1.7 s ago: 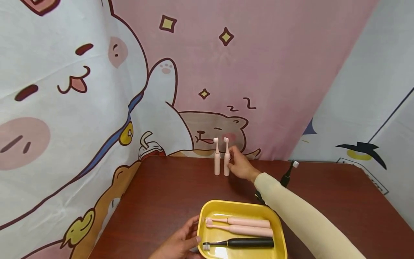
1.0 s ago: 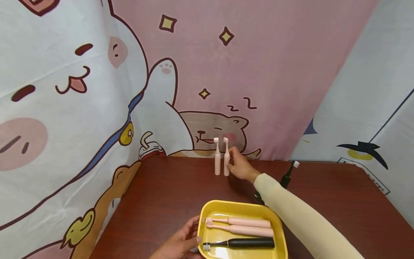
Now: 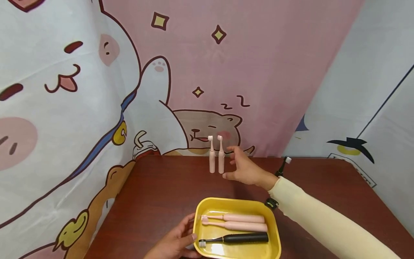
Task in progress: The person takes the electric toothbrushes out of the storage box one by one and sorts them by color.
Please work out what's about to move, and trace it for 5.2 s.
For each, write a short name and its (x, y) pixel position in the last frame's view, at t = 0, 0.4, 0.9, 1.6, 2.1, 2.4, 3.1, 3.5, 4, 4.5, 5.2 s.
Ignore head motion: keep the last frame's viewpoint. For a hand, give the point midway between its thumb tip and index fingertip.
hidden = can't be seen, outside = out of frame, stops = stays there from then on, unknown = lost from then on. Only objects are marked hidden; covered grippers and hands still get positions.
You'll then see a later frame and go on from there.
black electric toothbrush: (234, 238) (234, 238) (234, 238) (234, 238) (235, 241) (235, 241) (234, 244) (235, 244) (235, 242) (230, 222) (230, 179)
right hand: (230, 162) (228, 174) (226, 215) (232, 232) (235, 240) (237, 242) (237, 248) (238, 249) (239, 246) (234, 223) (233, 176)

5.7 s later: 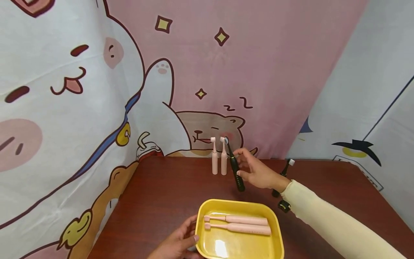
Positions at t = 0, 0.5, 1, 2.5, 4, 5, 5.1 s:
black electric toothbrush: (235, 166) (244, 160) (252, 167) (296, 190) (294, 179) stops
right hand: (239, 164) (249, 161) (258, 168) (303, 190) (300, 180) (297, 184) (297, 184)

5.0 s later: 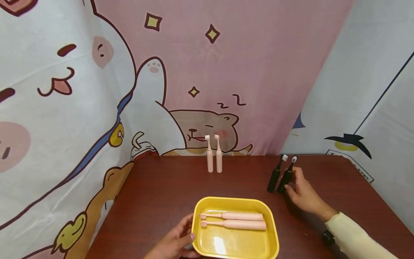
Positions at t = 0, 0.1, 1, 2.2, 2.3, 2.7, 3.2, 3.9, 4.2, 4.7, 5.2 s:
pink electric toothbrush: (234, 224) (234, 224) (234, 224) (234, 224) (234, 224) (234, 224) (232, 225) (233, 235) (233, 234) (229, 224) (228, 201)
right hand: (291, 179) (291, 179) (313, 166) (233, 211) (233, 216) (233, 223) (232, 229) (234, 239) (237, 239) (230, 225) (228, 201)

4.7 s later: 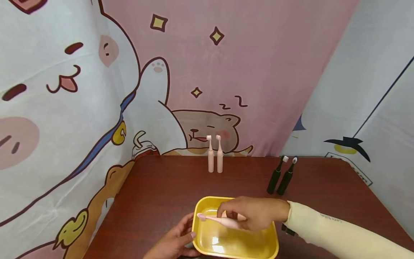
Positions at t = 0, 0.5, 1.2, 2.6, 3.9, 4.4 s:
pink electric toothbrush: (230, 223) (229, 201) (231, 164) (229, 156) stops
right hand: (231, 224) (229, 200) (235, 164) (234, 154) stops

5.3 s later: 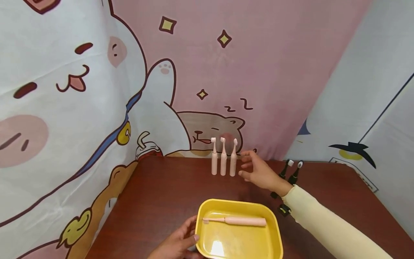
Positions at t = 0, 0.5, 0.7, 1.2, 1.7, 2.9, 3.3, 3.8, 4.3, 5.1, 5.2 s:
pink electric toothbrush: (235, 220) (235, 220) (235, 220) (235, 220) (231, 220) (232, 231) (231, 232) (231, 233) (231, 233) (228, 226) (228, 224)
right hand: (244, 164) (234, 182) (231, 192) (227, 214) (229, 219) (230, 236) (227, 238) (229, 238) (229, 238) (226, 227) (226, 225)

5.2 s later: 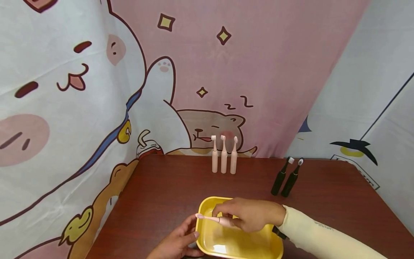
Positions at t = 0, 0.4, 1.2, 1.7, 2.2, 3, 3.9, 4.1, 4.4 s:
pink electric toothbrush: (228, 222) (226, 214) (226, 195) (228, 184) (231, 174) (241, 157) (245, 153) stops
right hand: (226, 223) (225, 215) (225, 193) (228, 183) (234, 172) (245, 155) (250, 150) stops

